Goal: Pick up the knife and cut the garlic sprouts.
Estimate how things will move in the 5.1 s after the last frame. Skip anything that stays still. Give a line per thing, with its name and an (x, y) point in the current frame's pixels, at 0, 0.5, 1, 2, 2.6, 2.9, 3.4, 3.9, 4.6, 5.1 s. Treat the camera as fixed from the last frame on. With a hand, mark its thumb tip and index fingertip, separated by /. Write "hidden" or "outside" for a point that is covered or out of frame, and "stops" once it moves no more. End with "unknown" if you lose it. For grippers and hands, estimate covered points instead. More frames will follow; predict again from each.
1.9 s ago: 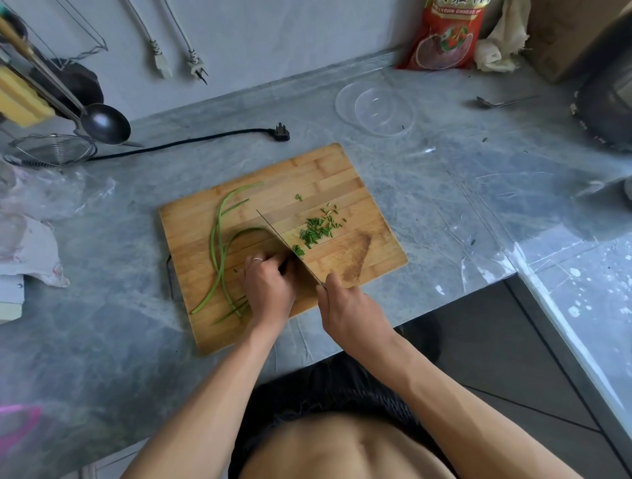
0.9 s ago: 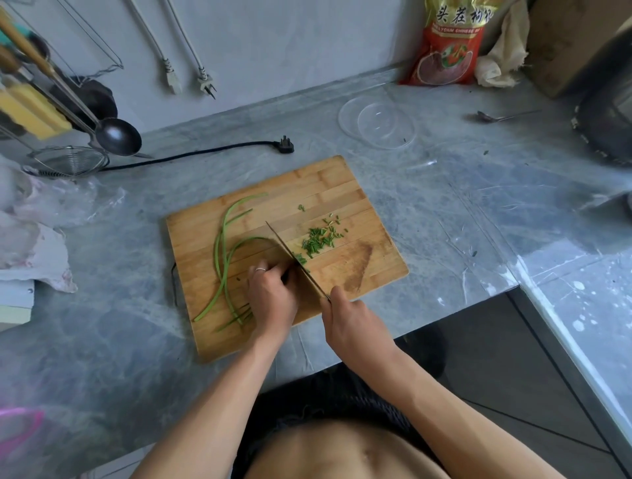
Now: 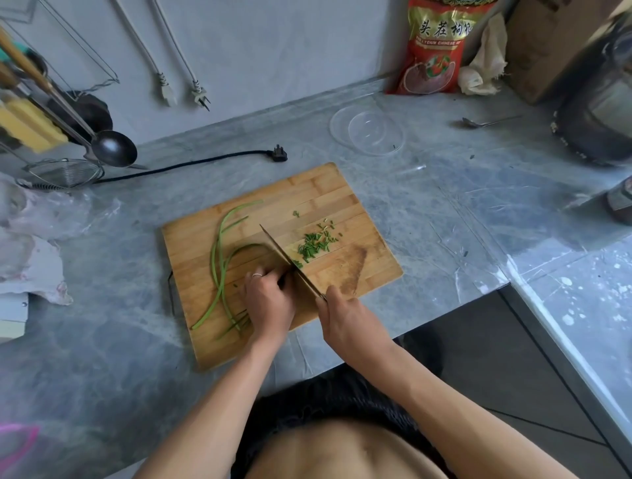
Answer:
steel kitchen cleaver: (293, 263) (303, 239) (297, 256) (304, 251) (296, 264) (298, 267) (294, 265) (300, 268) (307, 237) (305, 262)
right hand: (317, 298)/(332, 308) (326, 262)/(337, 283) (324, 280)/(339, 302) (331, 273)/(343, 295) (323, 293)/(339, 309) (326, 297)/(344, 310) (320, 298)/(334, 307) (326, 300)/(342, 311) (329, 262)/(341, 285) (332, 286)/(349, 309)

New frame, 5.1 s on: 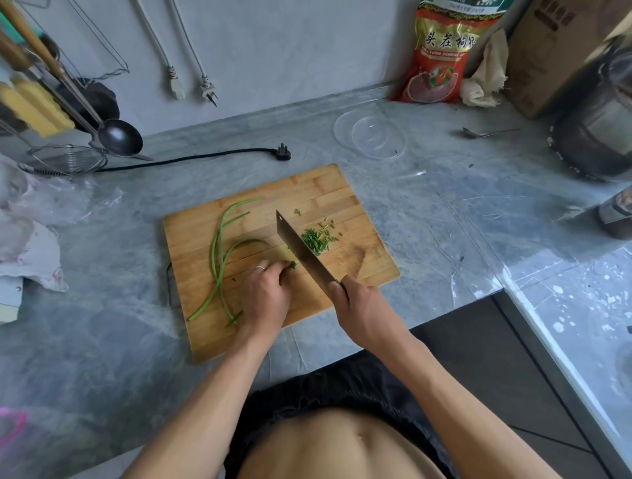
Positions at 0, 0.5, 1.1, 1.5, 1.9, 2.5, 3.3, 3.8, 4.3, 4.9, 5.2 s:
steel kitchen cleaver: (306, 257) (306, 262) (309, 260) (303, 270) (303, 272) (299, 269) (306, 257) (314, 257) (304, 269) (305, 277) (303, 281)
left hand: (284, 274)/(285, 268) (279, 279)/(282, 274) (284, 272)/(284, 270) (286, 269)/(287, 270) (280, 278)/(283, 273) (283, 277)/(284, 274) (283, 272)/(288, 277) (277, 283)/(281, 277) stops
right hand: (332, 282)/(347, 304) (331, 288)/(345, 311) (338, 287)/(355, 310) (332, 301)/(342, 308) (332, 304)/(345, 311) (325, 305)/(340, 316) (329, 286)/(340, 304) (339, 284)/(353, 305) (333, 297)/(347, 314) (334, 308)/(351, 325) (333, 312)/(349, 328)

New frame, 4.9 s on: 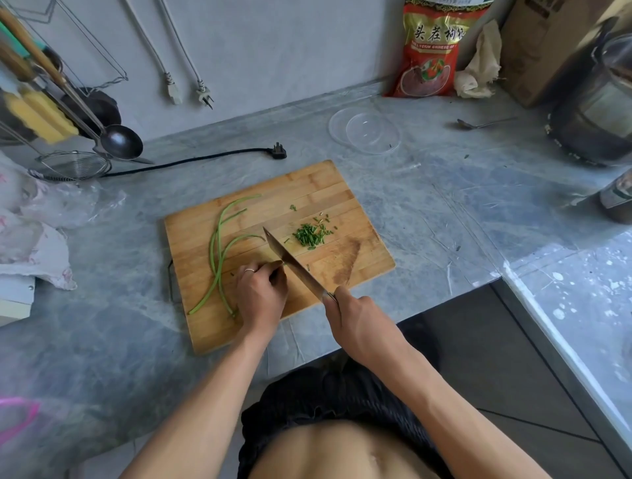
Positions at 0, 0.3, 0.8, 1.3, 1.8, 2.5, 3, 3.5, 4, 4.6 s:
steel kitchen cleaver: (296, 267) (295, 271) (293, 271) (294, 271) (297, 250) (296, 263) (294, 265) (292, 282) (290, 283) (282, 277)
right hand: (325, 296)/(342, 312) (324, 300)/(341, 316) (321, 303)/(335, 314) (323, 303)/(338, 315) (322, 278)/(337, 292) (323, 288)/(338, 307) (323, 293)/(339, 311) (322, 311)/(340, 326) (321, 315)/(337, 326) (312, 309)/(329, 320)

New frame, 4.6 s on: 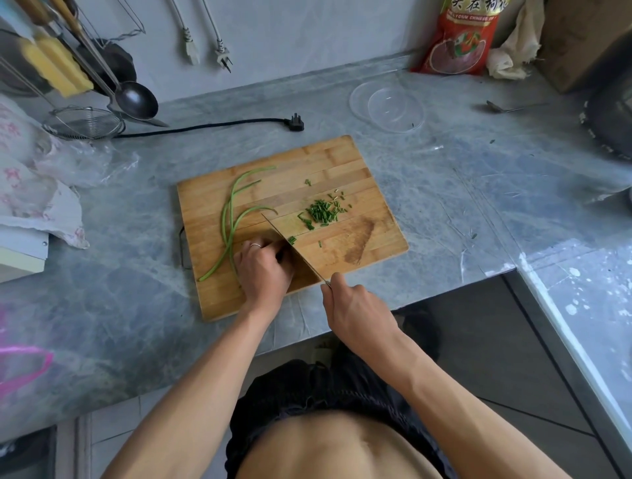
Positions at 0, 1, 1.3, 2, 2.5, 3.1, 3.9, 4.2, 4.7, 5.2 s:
steel kitchen cleaver: (295, 250) (303, 238) (310, 224) (311, 238) (313, 240) (308, 246) (305, 247) (304, 243) (317, 216) (308, 237)
bunch of garlic sprouts: (268, 266) (269, 265) (268, 266) (270, 266) (276, 259) (276, 258) (279, 258) (277, 257) (278, 256) (277, 252)
right hand: (323, 285)/(339, 296) (327, 267)/(340, 282) (334, 254)/(347, 274) (336, 269)/(351, 289) (336, 270)/(349, 286) (335, 276)/(351, 289) (331, 283)/(346, 293) (332, 275)/(346, 288) (340, 242)/(351, 263) (332, 262)/(344, 281)

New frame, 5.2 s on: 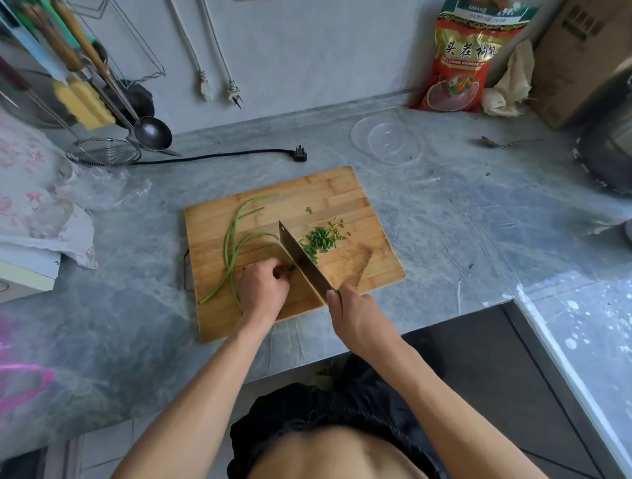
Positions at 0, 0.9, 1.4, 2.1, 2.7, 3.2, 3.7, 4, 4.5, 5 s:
steel kitchen cleaver: (305, 264) (295, 275) (294, 276) (295, 275) (310, 262) (298, 282) (296, 285) (295, 284) (295, 283) (295, 268)
left hand: (282, 275)/(288, 269) (284, 278)/(284, 278) (284, 276)/(285, 276) (281, 283)/(285, 277) (278, 288)/(283, 277) (279, 279)/(279, 279) (279, 282)/(281, 277) (282, 279)/(283, 278) stops
right hand: (328, 289)/(340, 308) (321, 307)/(337, 320) (322, 311)/(336, 323) (323, 309)/(338, 319) (334, 294)/(348, 313) (326, 313)/(342, 330) (326, 317)/(340, 329) (324, 319)/(338, 331) (321, 318)/(336, 328) (319, 296)/(331, 311)

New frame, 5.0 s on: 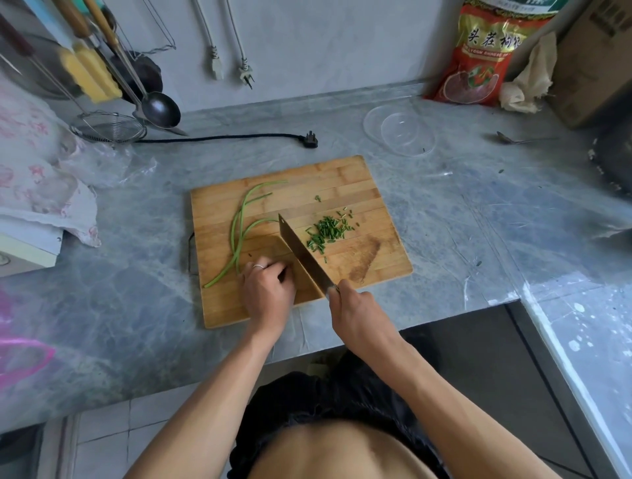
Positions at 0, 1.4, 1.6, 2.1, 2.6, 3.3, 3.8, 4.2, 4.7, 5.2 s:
steel kitchen cleaver: (305, 257) (308, 276) (306, 275) (299, 268) (300, 267) (317, 257) (303, 276) (301, 277) (294, 272) (305, 246)
left hand: (285, 270)/(290, 271) (291, 270)/(291, 270) (292, 270)/(292, 266) (289, 272)/(288, 269) (287, 275)/(287, 271) (286, 267)/(287, 263) (289, 277)/(290, 272) (290, 281)/(290, 277) (288, 291)/(287, 281) (286, 281)/(286, 283)
right hand: (328, 287)/(339, 303) (336, 310)/(350, 326) (333, 313)/(346, 324) (323, 304)/(337, 315) (326, 303)/(339, 314) (343, 291)/(356, 313) (332, 309)/(346, 322) (328, 314)/(343, 324) (321, 310)/(336, 320) (326, 276)/(337, 294)

